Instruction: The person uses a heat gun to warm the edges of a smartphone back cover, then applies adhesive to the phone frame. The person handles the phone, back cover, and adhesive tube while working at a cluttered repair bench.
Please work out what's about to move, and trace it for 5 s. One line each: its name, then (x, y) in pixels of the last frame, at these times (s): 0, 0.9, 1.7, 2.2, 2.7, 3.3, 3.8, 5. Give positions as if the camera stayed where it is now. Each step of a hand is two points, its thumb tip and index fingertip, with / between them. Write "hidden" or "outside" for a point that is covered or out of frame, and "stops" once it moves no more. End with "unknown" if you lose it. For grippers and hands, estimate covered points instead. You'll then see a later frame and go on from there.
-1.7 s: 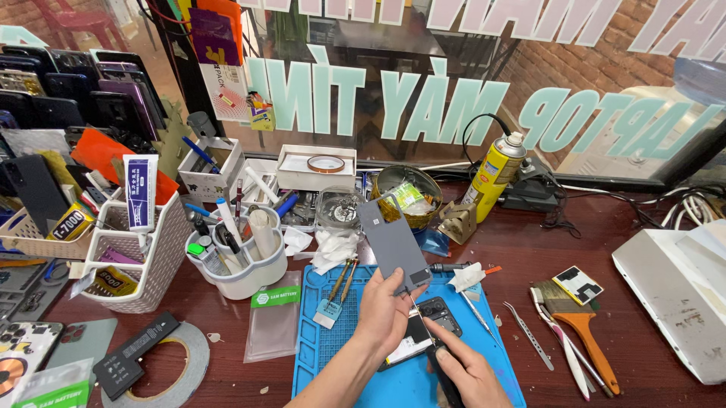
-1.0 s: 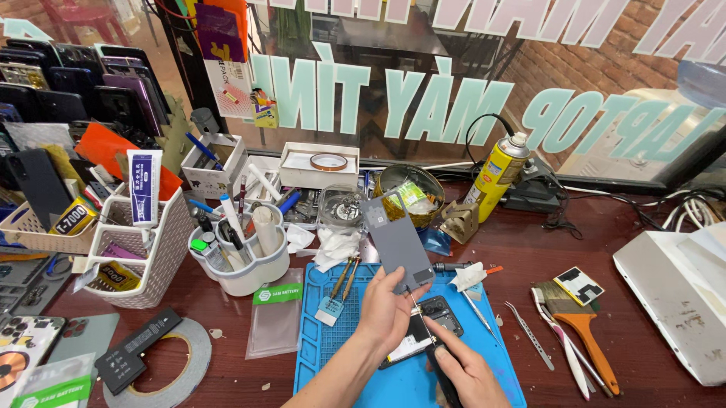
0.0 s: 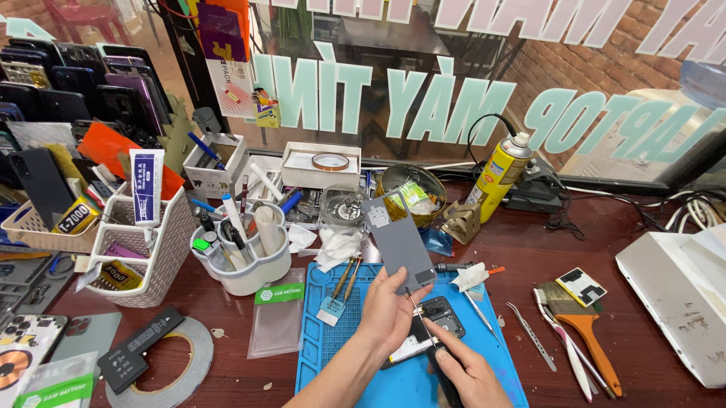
gray phone back cover: (398, 241) (397, 245) (398, 244) (397, 245) (462, 316) (455, 380) (472, 360) (472, 360)
black electric tool with thin metal tip: (444, 373) (442, 374) (443, 375) (443, 374) (526, 378) (463, 337) (431, 365) (442, 362)
curved metal tweezers: (532, 337) (532, 337) (532, 337) (532, 337) (532, 337) (532, 337) (510, 315) (477, 304)
left hand: (402, 267)/(411, 255) (399, 267)/(409, 257) (400, 268)/(408, 258) (399, 268)/(408, 257) (443, 330)/(439, 295) (465, 300)/(474, 314) (456, 330)/(463, 344) (466, 306)/(470, 317)
right hand: (439, 354)/(429, 324) (437, 355)/(426, 325) (436, 354)/(425, 323) (436, 354)/(425, 325) (530, 347)/(524, 319) (454, 337)/(469, 311) (508, 324)/(514, 317) (477, 288)/(470, 296)

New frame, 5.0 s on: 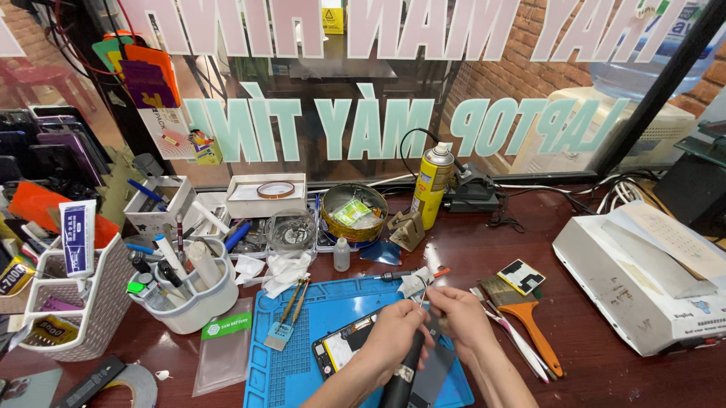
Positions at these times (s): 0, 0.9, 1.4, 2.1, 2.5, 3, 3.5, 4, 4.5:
black electric tool with thin metal tip: (404, 369) (392, 353) (428, 323) (425, 311) (467, 310) (454, 300) (471, 313) stops
smartphone with open back: (352, 342) (352, 342) (352, 342) (352, 342) (369, 346) (367, 337) (371, 343) (383, 299) (367, 316)
curved metal tweezers: (429, 307) (432, 279) (441, 282) (473, 315) (492, 317) stops
left hand: (422, 311)/(428, 321) (403, 304)/(405, 307) (439, 279)/(432, 275) (440, 265)/(442, 278) (394, 336)/(385, 291) (363, 372)/(355, 316) (357, 347)/(366, 339) (381, 323)/(381, 306) (350, 285)/(354, 277)
right hand: (433, 292)/(428, 300) (449, 271)/(444, 266) (447, 289)/(442, 270) (461, 310)/(472, 291) (463, 329)/(475, 294) (443, 323)/(449, 304) (407, 317)/(400, 306) (371, 329)/(388, 293) (375, 336)/(388, 286)

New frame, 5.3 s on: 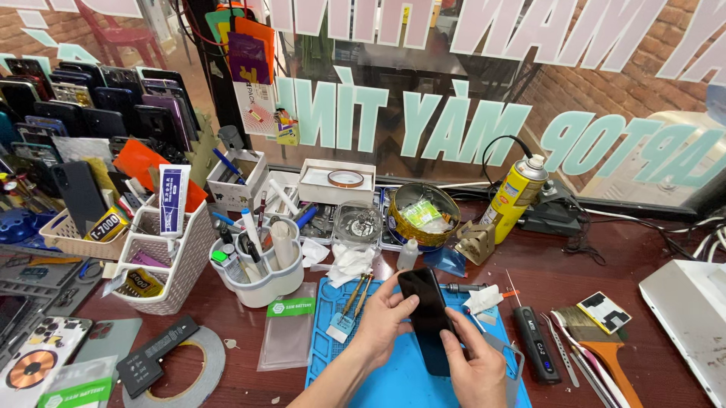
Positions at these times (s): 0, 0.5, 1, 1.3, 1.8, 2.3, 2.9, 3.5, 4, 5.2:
gray phone back cover: (508, 368) (508, 368) (508, 368) (508, 368) (508, 368) (508, 368) (508, 368) (508, 368) (508, 368) (478, 347)
smartphone with open back: (430, 321) (430, 321) (431, 322) (431, 322) (431, 321) (430, 321) (430, 322) (429, 321) (413, 331) (419, 356)
left hand: (417, 298)/(413, 272) (418, 298)/(414, 272) (418, 297)/(415, 272) (417, 297)/(416, 273) (417, 298)/(415, 272) (418, 297)/(416, 271) (417, 297)/(416, 272) (419, 296)/(417, 271) (421, 296)/(425, 298) (427, 386)/(434, 314)
right hand: (444, 333)/(451, 310) (445, 335)/(451, 310) (443, 335)/(449, 310) (445, 335)/(451, 311) (444, 335)/(451, 311) (444, 335)/(450, 311) (444, 336)/(450, 311) (443, 334)/(449, 309) (423, 353)/(439, 310) (524, 329)/(513, 332)

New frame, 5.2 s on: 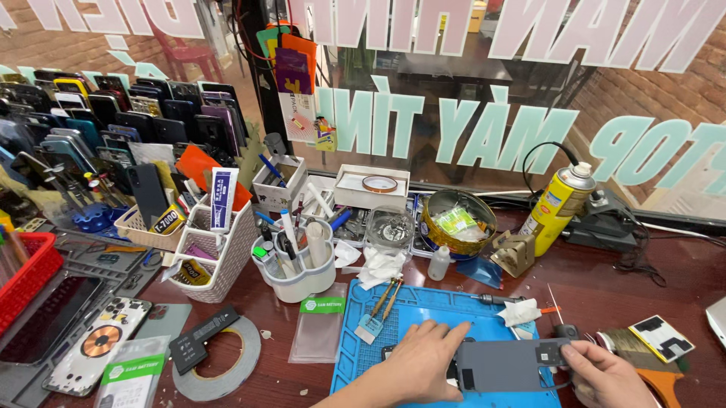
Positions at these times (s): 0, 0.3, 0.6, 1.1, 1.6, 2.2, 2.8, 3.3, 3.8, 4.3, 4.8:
gray phone back cover: (514, 365) (486, 336) (474, 324) (471, 324) (467, 328) (474, 325) (504, 316) stops
crumpled yellow glue tube: (191, 272) (191, 272) (191, 272) (191, 272) (191, 272) (191, 272) (191, 272) (191, 272) (185, 256) (188, 252) (198, 270)
left hand: (456, 399)/(465, 325) (454, 331)/(452, 317) (427, 314)/(424, 316) (421, 309)/(426, 315) (419, 311)/(422, 321) (420, 320)/(426, 324) (450, 402)/(441, 346) (324, 308)/(325, 295) (178, 248)/(174, 241) (196, 259)/(188, 259) (222, 274)/(208, 269)
right hand: (568, 351)/(555, 353) (537, 329)/(529, 332) (522, 324)/(516, 325) (524, 326)/(517, 331) (519, 326)/(511, 327) (524, 325)/(517, 330) (544, 341)/(537, 342) (460, 330)/(465, 324) (417, 329)/(418, 326) (426, 333)/(426, 329) (367, 324)/(364, 316)

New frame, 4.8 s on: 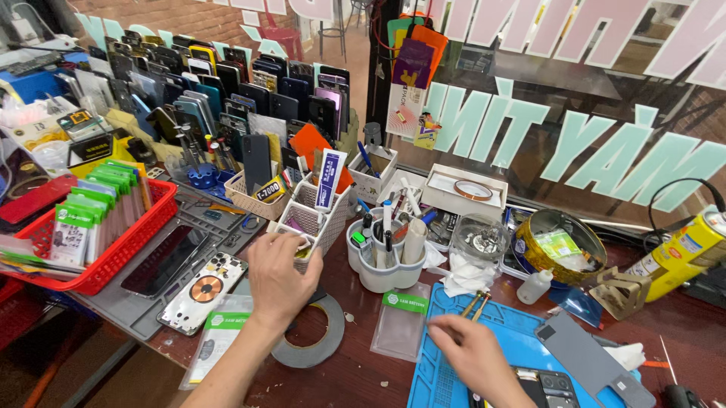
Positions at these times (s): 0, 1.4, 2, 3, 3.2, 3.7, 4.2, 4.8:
yellow T-7000 adhesive tube: (269, 190) (324, 201) (556, 323) (596, 379) (596, 373) (582, 385) (585, 386) (659, 404)
crumpled yellow glue tube: (301, 245) hidden (285, 244) stops
small white tube cap: hidden hidden (492, 327) (534, 375) (534, 362) (518, 360) (523, 361) (471, 290)
left hand: (315, 253)/(304, 245) (320, 216)/(322, 205) (492, 335)/(493, 322) (541, 379)/(528, 376) (540, 357)/(528, 372) (519, 347)/(510, 370) (531, 361)/(525, 365) (469, 277)/(475, 301)
right hand: (433, 332)/(430, 323) (364, 261)/(366, 238) (566, 313)/(537, 304) (587, 362)/(570, 355) (581, 364)/(564, 354) (564, 375)/(545, 353) (566, 371)/(548, 356) (653, 379)/(627, 357)

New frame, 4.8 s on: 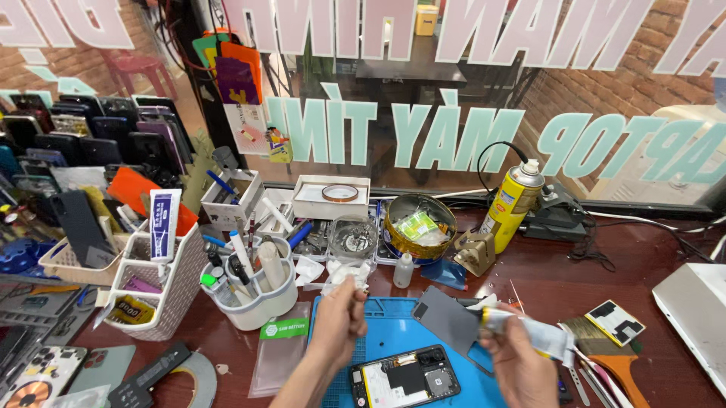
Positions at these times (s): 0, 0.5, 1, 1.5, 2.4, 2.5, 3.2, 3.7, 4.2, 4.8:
yellow T-7000 adhesive tube: (526, 333) (492, 334) (499, 335) (512, 352) (501, 356) (502, 357) (502, 356) (506, 356) (510, 361) (511, 367)
small white tube cap: (358, 289) (374, 312) (371, 316) (373, 325) stops
left hand: (355, 277)/(366, 297) (376, 318)/(377, 310) (375, 327)/(373, 308) outside/(416, 355) stops
right hand: (517, 314)/(498, 301) (477, 326)/(462, 313) (484, 325)/(473, 318) (487, 342)/(487, 337) (477, 346)/(478, 340) (478, 346)/(478, 340) (479, 346)/(476, 342) (483, 344)/(482, 342) (487, 350)/(485, 347) (488, 354)/(488, 352)

